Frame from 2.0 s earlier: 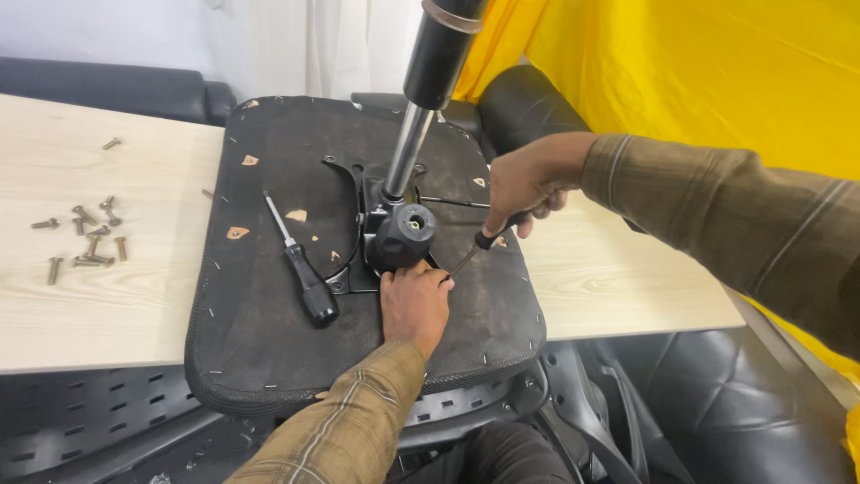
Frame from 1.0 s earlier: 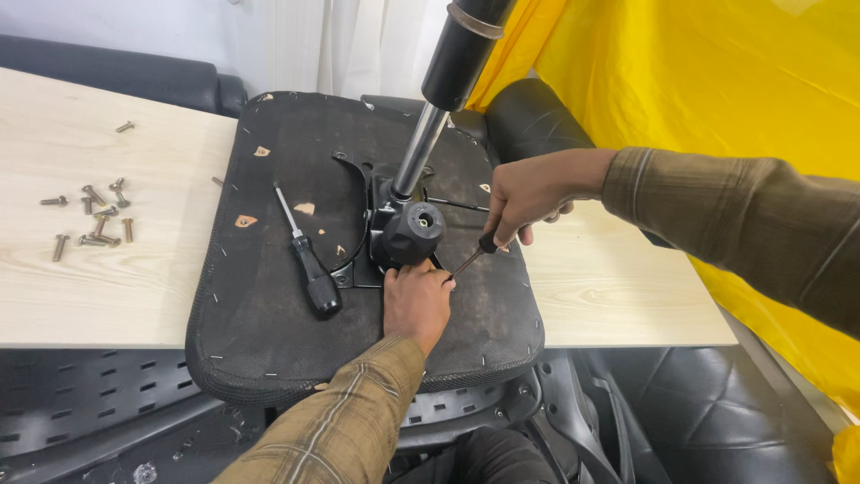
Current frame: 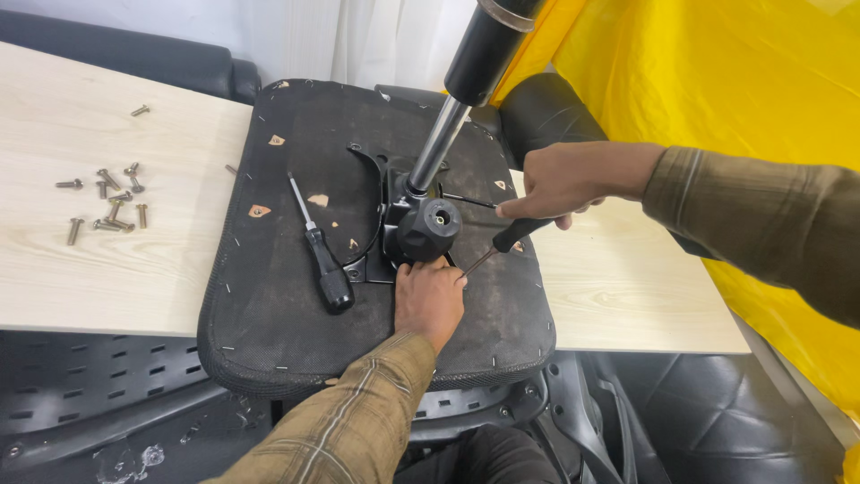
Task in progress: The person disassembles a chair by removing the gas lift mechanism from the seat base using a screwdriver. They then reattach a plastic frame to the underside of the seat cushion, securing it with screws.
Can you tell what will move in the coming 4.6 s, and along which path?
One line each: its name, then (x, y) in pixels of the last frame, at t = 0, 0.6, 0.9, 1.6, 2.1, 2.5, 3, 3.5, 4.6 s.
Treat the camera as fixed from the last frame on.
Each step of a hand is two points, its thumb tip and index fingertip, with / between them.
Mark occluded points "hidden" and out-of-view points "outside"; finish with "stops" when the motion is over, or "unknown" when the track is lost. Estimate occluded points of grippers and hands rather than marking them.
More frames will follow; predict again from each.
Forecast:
left hand: (466, 281)/(461, 282) (465, 284)/(458, 279) (466, 285)/(459, 280) (460, 285)/(457, 279) (466, 276)/(459, 275) (471, 277)/(477, 249) (513, 250)/(532, 231) (515, 258)/(522, 214) (512, 256)/(522, 225)
right hand: (507, 215)/(566, 224) (514, 239)/(520, 230) (526, 247)/(513, 233) (517, 232)/(502, 207) (512, 193)/(534, 188) (542, 218)/(523, 178) (549, 221)/(541, 187) (523, 209)/(524, 179) (525, 208)/(530, 173)

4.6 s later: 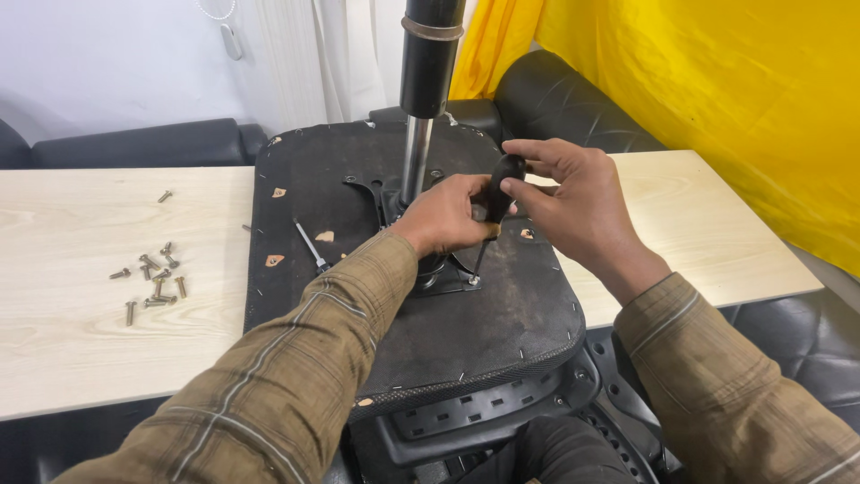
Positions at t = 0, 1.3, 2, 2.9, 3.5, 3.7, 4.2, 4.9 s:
left hand: (509, 233)/(513, 200) (499, 240)/(497, 202) (508, 236)/(505, 201) (506, 242)/(503, 212) (515, 250)/(494, 205) (498, 240)/(497, 219) (503, 232)/(505, 202) (510, 246)/(485, 216)

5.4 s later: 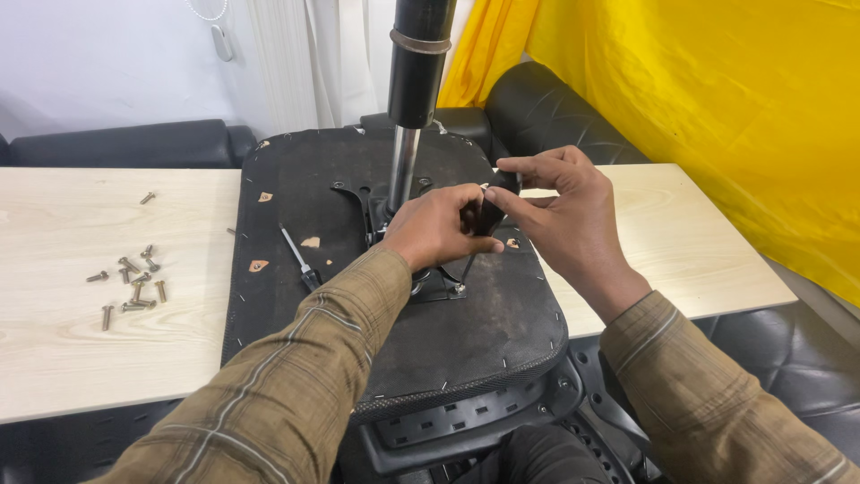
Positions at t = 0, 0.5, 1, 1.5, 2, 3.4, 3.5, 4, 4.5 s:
left hand: (495, 254)/(478, 226) (493, 253)/(476, 225) (493, 251)/(484, 210) (490, 241)/(489, 216) (486, 235)/(491, 208) (488, 249)/(468, 224) (485, 245)/(485, 207) (490, 242)/(489, 213) (492, 250)/(483, 209)
right hand: (495, 193)/(499, 167) (498, 191)/(500, 159) (493, 194)/(503, 146) (498, 186)/(500, 145) (502, 179)/(494, 146) (489, 184)/(489, 153) (492, 180)/(494, 148) (506, 182)/(499, 147) (485, 190)/(490, 151)

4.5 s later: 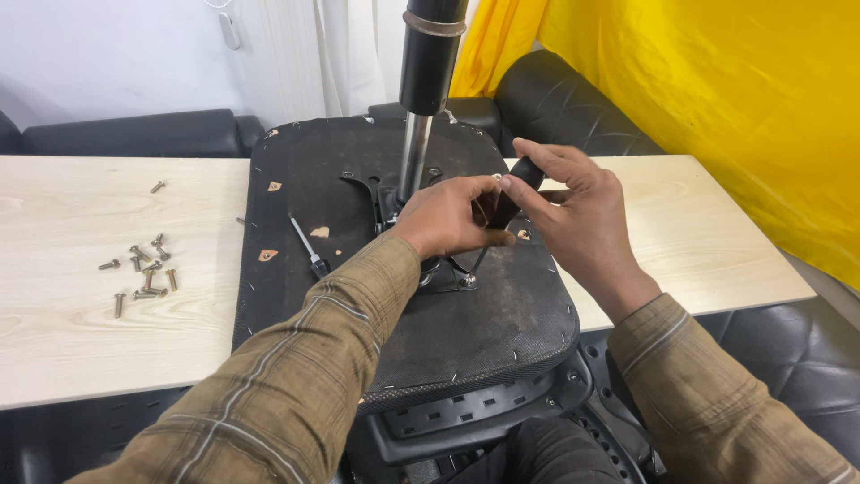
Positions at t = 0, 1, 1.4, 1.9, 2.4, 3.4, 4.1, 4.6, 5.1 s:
black-handled flat screwdriver: (503, 212) (507, 214) (559, 228) (605, 256) (537, 269) (496, 254) stops
left hand: (510, 245)/(501, 203) (513, 244)/(512, 213) (504, 298)/(500, 259) (490, 280)/(479, 278) (492, 276)/(481, 274) (467, 298)/(461, 274) (461, 288)/(461, 281) (234, 262)/(233, 264) (226, 265)/(215, 263)
right hand: (507, 184)/(513, 145) (524, 184)/(513, 147) (566, 215)/(588, 191) (637, 251)/(644, 256) (527, 291)/(545, 286) (473, 278)/(472, 269) (481, 264)/(471, 269) (371, 340)/(380, 309) (367, 343)/(382, 306)

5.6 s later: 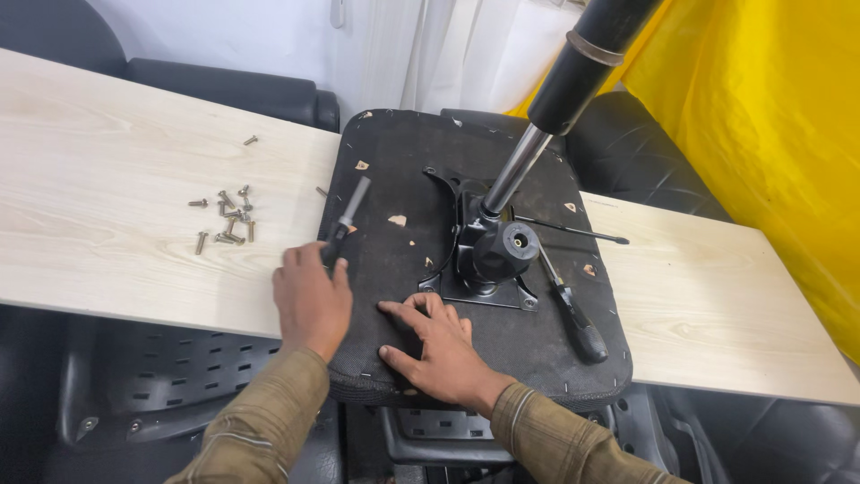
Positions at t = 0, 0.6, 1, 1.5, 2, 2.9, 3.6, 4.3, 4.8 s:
black-handled flat screwdriver: (567, 298) (567, 298) (567, 298) (567, 298) (567, 298) (424, 322) (306, 206) (264, 217) (264, 217)
black-handled Phillips screwdriver: (336, 239) (303, 231) (316, 230) (316, 230) (316, 230) (316, 230) (316, 230) (278, 205) (282, 230)
left hand: (342, 266)/(325, 252) (311, 250)/(283, 239) (420, 275)/(406, 251) (430, 286)/(423, 260) (431, 284)/(424, 260) (429, 375)/(413, 327) (323, 239)/(308, 216) (317, 233)/(324, 209) (374, 236)/(368, 217)
right hand: (385, 357)/(381, 310) (407, 335)/(410, 288) (498, 231)/(527, 196) (476, 255)/(499, 222) (485, 269)/(532, 218) (412, 330)/(405, 325) (326, 395)/(346, 295) (334, 398)/(340, 297) (341, 402)/(341, 303)

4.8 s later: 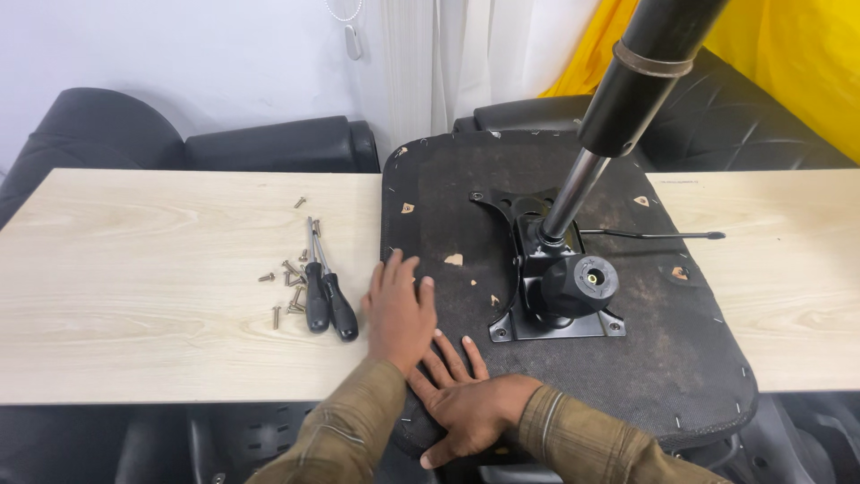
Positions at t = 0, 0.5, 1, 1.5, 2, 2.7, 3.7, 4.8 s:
gas lift mechanism with mounting plate: (551, 238) (551, 238) (555, 243) (620, 242) (760, 233) (852, 236) (859, 231) (859, 231)
left hand: (423, 283)/(413, 263) (450, 316)/(438, 286) (576, 327)/(507, 258) (641, 311)/(616, 265) (793, 303)/(764, 258) outside/(854, 263) (500, 280)/(455, 253) (565, 278)/(529, 238)
right hand: (426, 471)/(405, 360) (427, 450)/(413, 378) (549, 299)/(580, 248) (623, 296)/(636, 258) (788, 291)/(795, 256) outside (702, 296)/(709, 301) (623, 287)/(640, 246)

